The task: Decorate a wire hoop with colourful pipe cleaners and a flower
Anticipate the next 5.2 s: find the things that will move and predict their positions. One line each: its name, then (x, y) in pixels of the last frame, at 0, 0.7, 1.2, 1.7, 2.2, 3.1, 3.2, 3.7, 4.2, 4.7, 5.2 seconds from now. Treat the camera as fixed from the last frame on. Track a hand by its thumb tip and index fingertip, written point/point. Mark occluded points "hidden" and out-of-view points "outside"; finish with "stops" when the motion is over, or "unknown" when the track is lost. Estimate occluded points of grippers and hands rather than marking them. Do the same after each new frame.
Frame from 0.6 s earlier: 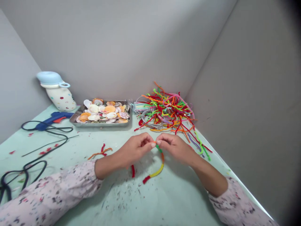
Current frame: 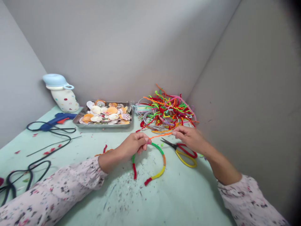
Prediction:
orange pipe cleaner: (161, 135) (159, 140) (161, 141) (158, 145) (170, 154) (162, 156) (162, 156) (159, 157) (154, 158) (148, 158) (146, 159)
left hand: (151, 139)/(149, 145) (153, 140)/(151, 149) (151, 143)/(150, 148) (154, 145)/(154, 149) (154, 141)/(152, 147) (155, 142)/(153, 146) (154, 141)/(153, 144) (153, 142)/(152, 142) (154, 143)/(153, 145) stops
right hand: (174, 133)/(174, 137) (163, 141)/(162, 142) (167, 140)/(168, 143) (161, 147)/(159, 146) (161, 141)/(161, 145) (159, 138)/(156, 140) (159, 138)/(157, 140) (159, 138)/(157, 142) (158, 139)/(157, 140) (157, 142)/(156, 141) (155, 142)/(154, 142)

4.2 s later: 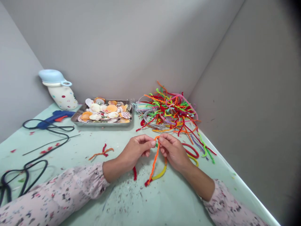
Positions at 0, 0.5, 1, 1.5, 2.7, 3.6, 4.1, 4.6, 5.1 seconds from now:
orange pipe cleaner: (156, 158) (149, 158) (148, 159) (148, 159) (146, 164) (146, 166) (146, 166) (142, 167) (140, 163)
left hand: (156, 142)/(154, 144) (157, 143)/(155, 146) (156, 144)/(156, 145) (156, 144)/(155, 150) (156, 149)/(155, 148) (156, 152)/(156, 153) stops
right hand: (160, 139)/(159, 140) (158, 141)/(157, 140) (157, 142)/(156, 141) (159, 144)/(155, 138) (159, 148)/(155, 146) (158, 148)/(155, 144) (159, 149)/(154, 145) stops

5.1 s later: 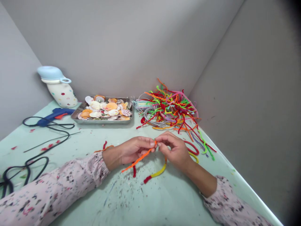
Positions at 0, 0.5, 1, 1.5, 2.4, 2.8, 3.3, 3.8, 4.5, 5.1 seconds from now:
orange pipe cleaner: (141, 158) (139, 158) (139, 159) (140, 158) (156, 142) (141, 163) (146, 158) (151, 154) (168, 153) (156, 144)
left hand: (155, 146)/(155, 147) (155, 148)/(155, 147) (155, 150)/(155, 150) (152, 149)/(151, 150) (153, 143)/(154, 146) (155, 147)/(155, 149) (154, 152)/(155, 153) (154, 135)/(155, 138) (155, 137)/(154, 138) (156, 139)/(154, 143)
right hand: (160, 144)/(156, 142) (164, 147)/(154, 143) (164, 147)/(158, 146) (161, 148)/(158, 148) (162, 142)/(158, 138) (163, 147)/(160, 148) (160, 148)/(160, 152) (152, 144)/(151, 141) (160, 147)/(156, 146) (163, 147)/(158, 146)

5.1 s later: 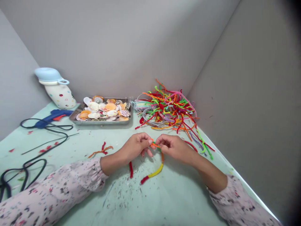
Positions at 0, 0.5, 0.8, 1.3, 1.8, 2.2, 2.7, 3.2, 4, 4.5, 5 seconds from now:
orange pipe cleaner: (154, 144) (156, 149) (156, 150) (158, 150) (152, 141) (162, 154) (158, 156) (154, 156) (152, 156) (148, 155) (145, 154)
left hand: (154, 140)/(152, 144) (155, 146)/(154, 146) (153, 147)/(153, 147) (154, 145)/(154, 146) (153, 140)/(152, 143) (153, 140)/(150, 143) (153, 140)/(149, 142) (151, 138)/(149, 141) (152, 140)/(150, 144) stops
right hand: (162, 147)/(156, 146) (157, 143)/(155, 144) (158, 144)/(155, 144) (157, 143)/(155, 143) (156, 145)/(154, 147) (156, 145)/(153, 148) (155, 141)/(154, 143) (155, 140)/(152, 140) stops

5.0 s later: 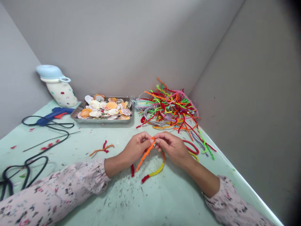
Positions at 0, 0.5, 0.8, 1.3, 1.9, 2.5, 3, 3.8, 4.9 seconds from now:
orange pipe cleaner: (146, 154) (147, 153) (147, 152) (146, 153) (153, 138) (154, 141) (155, 143) (155, 141) (155, 139)
right hand: (157, 139)/(153, 139) (157, 139)/(153, 140) (157, 139)/(153, 139) (158, 139)/(153, 140) (159, 141)/(154, 137) (161, 145)/(158, 145) (160, 145)/(160, 150) (161, 144)/(159, 146) (159, 142)/(159, 142)

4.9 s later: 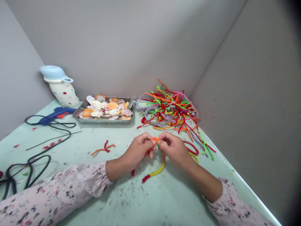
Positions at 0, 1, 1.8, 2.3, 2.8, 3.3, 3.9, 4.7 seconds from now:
orange pipe cleaner: (155, 140) (154, 137) (159, 155) (167, 150) (162, 149) (157, 150) (152, 148) (152, 139)
right hand: (160, 143)/(159, 143) (153, 145)/(151, 144) (156, 146)/(158, 150) (159, 144)/(162, 148) (160, 143)/(160, 146) (158, 140)/(156, 143) (156, 140)/(155, 140) (156, 139)/(155, 140)

